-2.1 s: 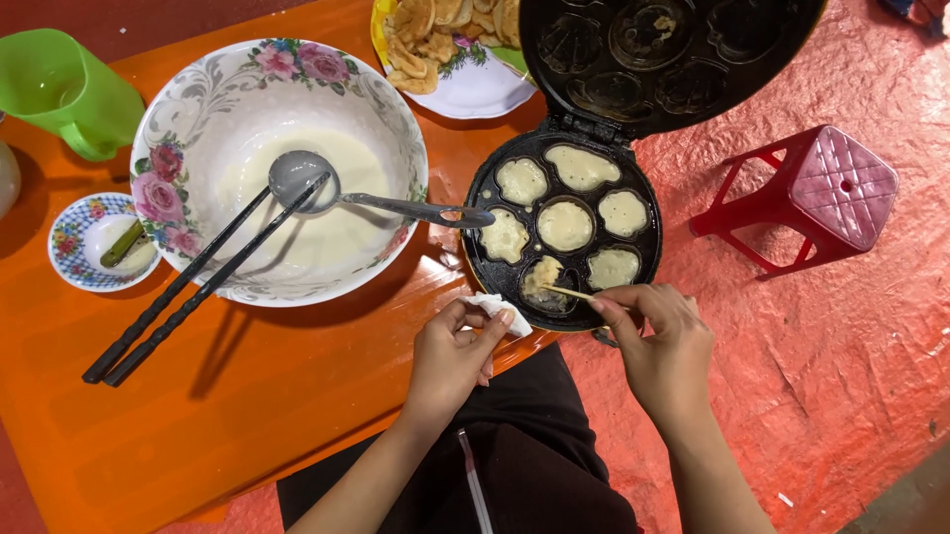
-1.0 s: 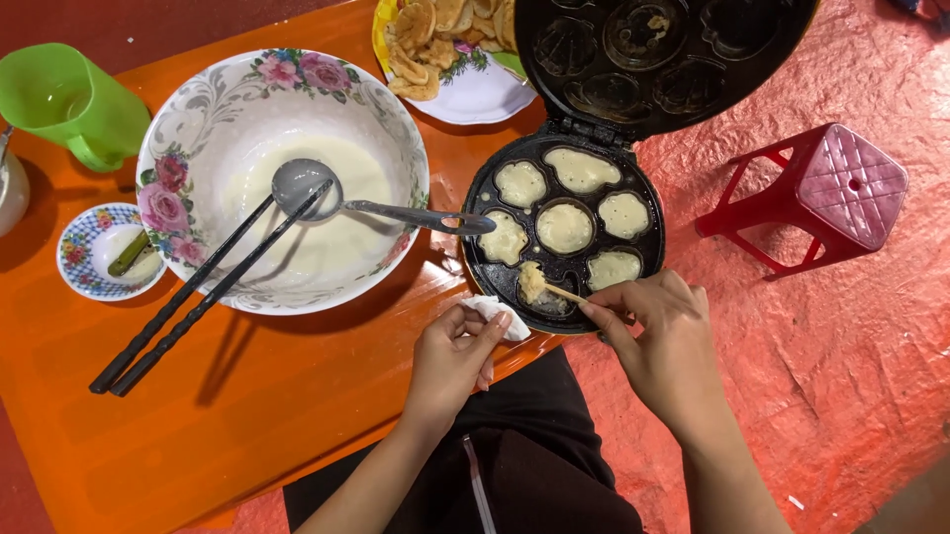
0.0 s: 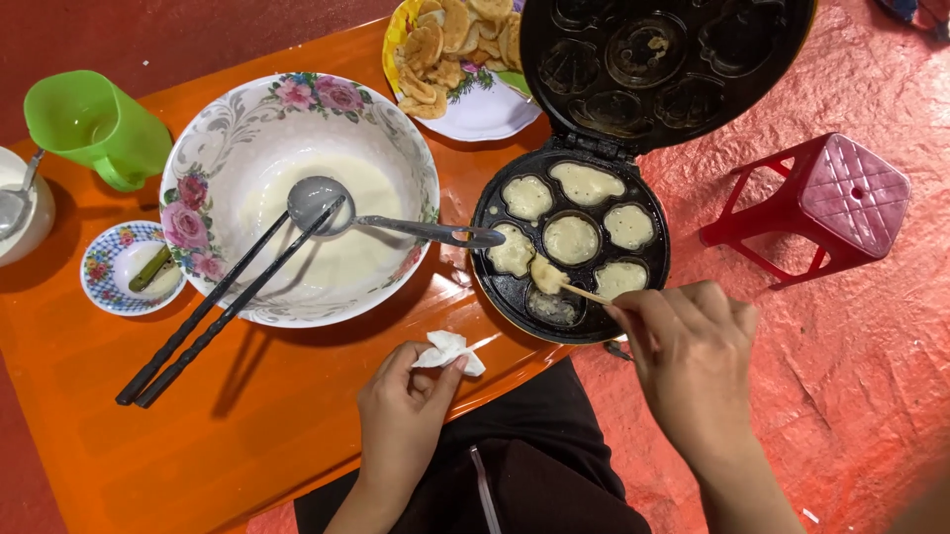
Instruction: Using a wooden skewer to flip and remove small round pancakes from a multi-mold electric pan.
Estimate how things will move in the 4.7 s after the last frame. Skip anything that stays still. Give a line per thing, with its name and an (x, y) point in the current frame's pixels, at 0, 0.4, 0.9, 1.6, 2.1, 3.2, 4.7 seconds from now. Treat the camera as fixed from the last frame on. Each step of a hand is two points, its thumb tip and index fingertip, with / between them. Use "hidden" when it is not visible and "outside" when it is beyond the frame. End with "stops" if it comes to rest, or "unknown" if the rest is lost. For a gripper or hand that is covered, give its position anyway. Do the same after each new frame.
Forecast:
wooden skewer: (591, 295) (597, 288) (575, 284) (575, 303) (598, 294) hidden (571, 314)
crumpled white tissue: (448, 353) (451, 354) (481, 349) (523, 338) (569, 343) (369, 427) (249, 404)
small pale misshapen pancake: (548, 276) (535, 278) (539, 287) (539, 301) (559, 284) (457, 78) (447, 110)
left hand: (463, 362)/(443, 371) (464, 366)/(443, 364) (479, 357)/(473, 358) (511, 341)/(517, 322) (536, 350)/(560, 290) (367, 445)/(368, 411) (251, 423)/(237, 389)
right hand: (609, 308)/(625, 307) (627, 307)/(635, 305) (595, 293)/(603, 293) (594, 306)/(599, 309) (622, 303)/(614, 305) (509, 79)/(480, 67) (601, 329)/(608, 329)

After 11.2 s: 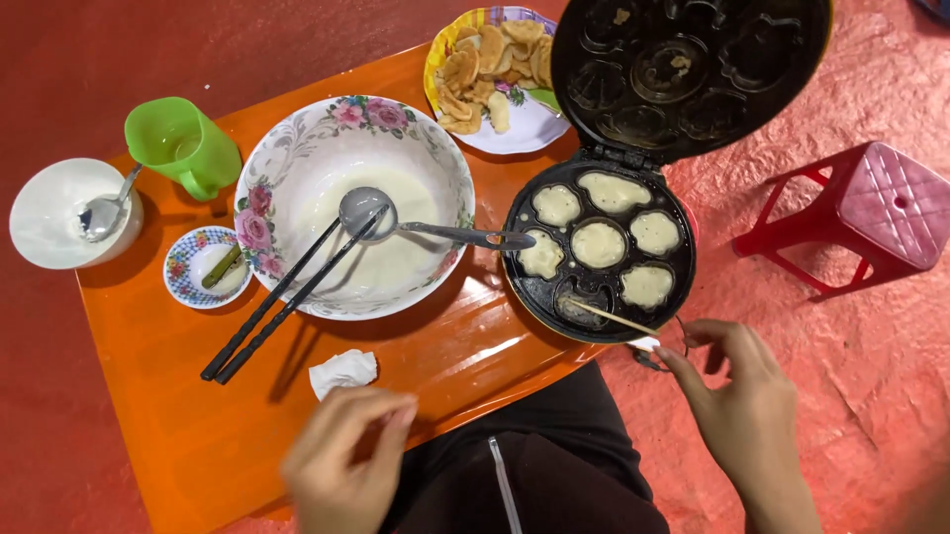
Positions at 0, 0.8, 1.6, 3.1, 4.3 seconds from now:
wooden skewer: (612, 316) (645, 309) (633, 313) (602, 298) (616, 299)
crumpled white tissue: (343, 372) (418, 362) (501, 347) (521, 291) (482, 288)
left hand: (415, 396)/(415, 392) (427, 362)/(418, 356) (499, 355)/(491, 358) (527, 310)/(527, 295) (486, 307)/(487, 295)
right hand: (660, 355)/(687, 339) (685, 328)/(690, 327) (649, 324)/(652, 330) (605, 295)/(616, 305) (618, 295)/(625, 307)

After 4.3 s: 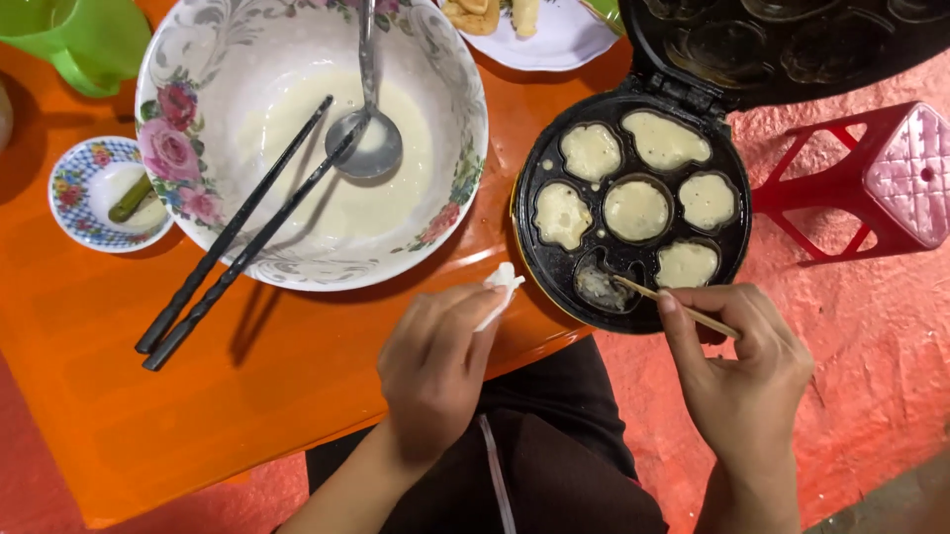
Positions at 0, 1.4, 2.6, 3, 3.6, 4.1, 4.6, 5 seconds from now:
wooden skewer: (668, 303) (644, 285) (630, 306) (639, 307) (637, 322) (621, 317) (625, 307) (633, 313)
crumpled white tissue: (502, 288) (551, 269) stops
left hand: (503, 310)/(506, 293) (535, 312)/(552, 282) stops
right hand: (668, 296)/(675, 313) (637, 274)/(650, 293) (623, 294)/(626, 313) (629, 293)/(635, 309) (624, 301)/(627, 322) (625, 318)/(628, 329) (635, 320)/(636, 328) (645, 327)/(651, 329)

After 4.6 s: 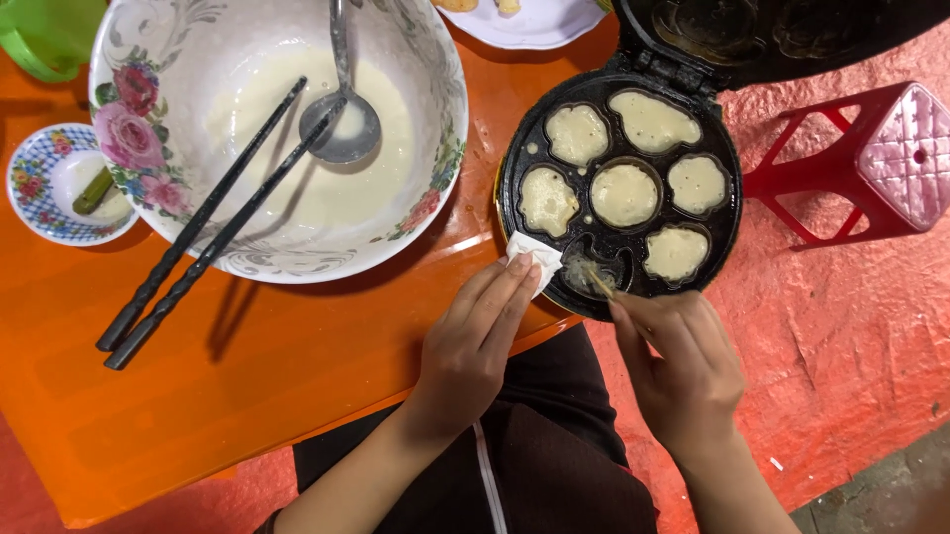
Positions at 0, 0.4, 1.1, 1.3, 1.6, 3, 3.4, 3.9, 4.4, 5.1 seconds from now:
wooden skewer: (607, 292) (616, 299) (610, 300) (617, 298) (631, 307) (629, 307) (629, 303) (624, 307) (626, 307) (625, 294)
right hand: (617, 306)/(619, 314) (628, 313)/(634, 315) (623, 314)/(628, 315) (630, 312)/(637, 318) (638, 312)/(644, 321) (637, 312)/(642, 324) (636, 307)/(647, 322) (631, 312)/(637, 323) (633, 316)/(631, 312) (634, 304)/(638, 314)

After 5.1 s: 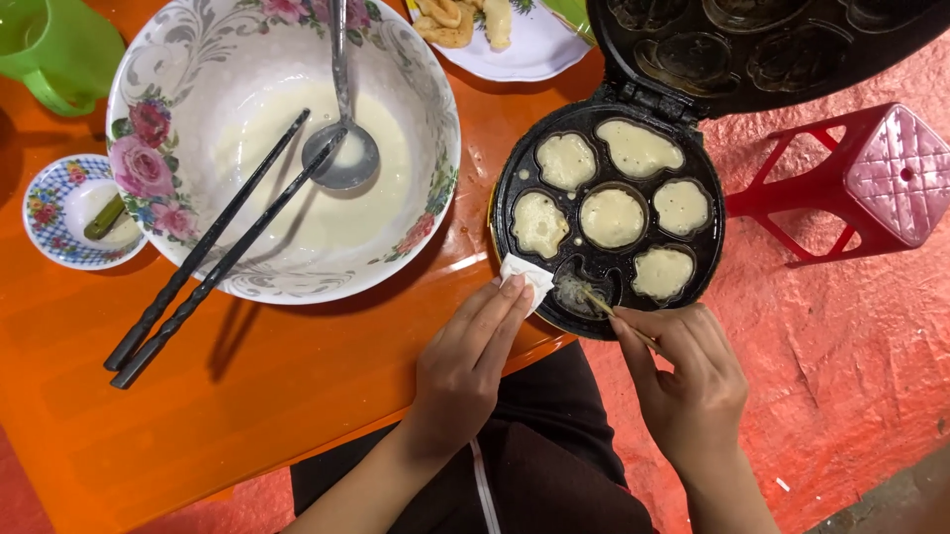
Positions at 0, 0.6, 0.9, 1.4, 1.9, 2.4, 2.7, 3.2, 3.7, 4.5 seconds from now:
wooden skewer: (612, 311) (619, 314) (622, 315) (619, 305) (609, 305) (611, 304) (619, 300) (618, 309) (612, 309) (643, 308)
right hand: (620, 321)/(624, 330) (633, 329)/(639, 342) (635, 327)/(637, 325) (634, 317)/(637, 320) (626, 315)/(636, 326) (632, 313)/(638, 324) (635, 311)/(643, 316) (639, 331)/(649, 346) (638, 325)/(655, 343) (678, 324)/(678, 335)

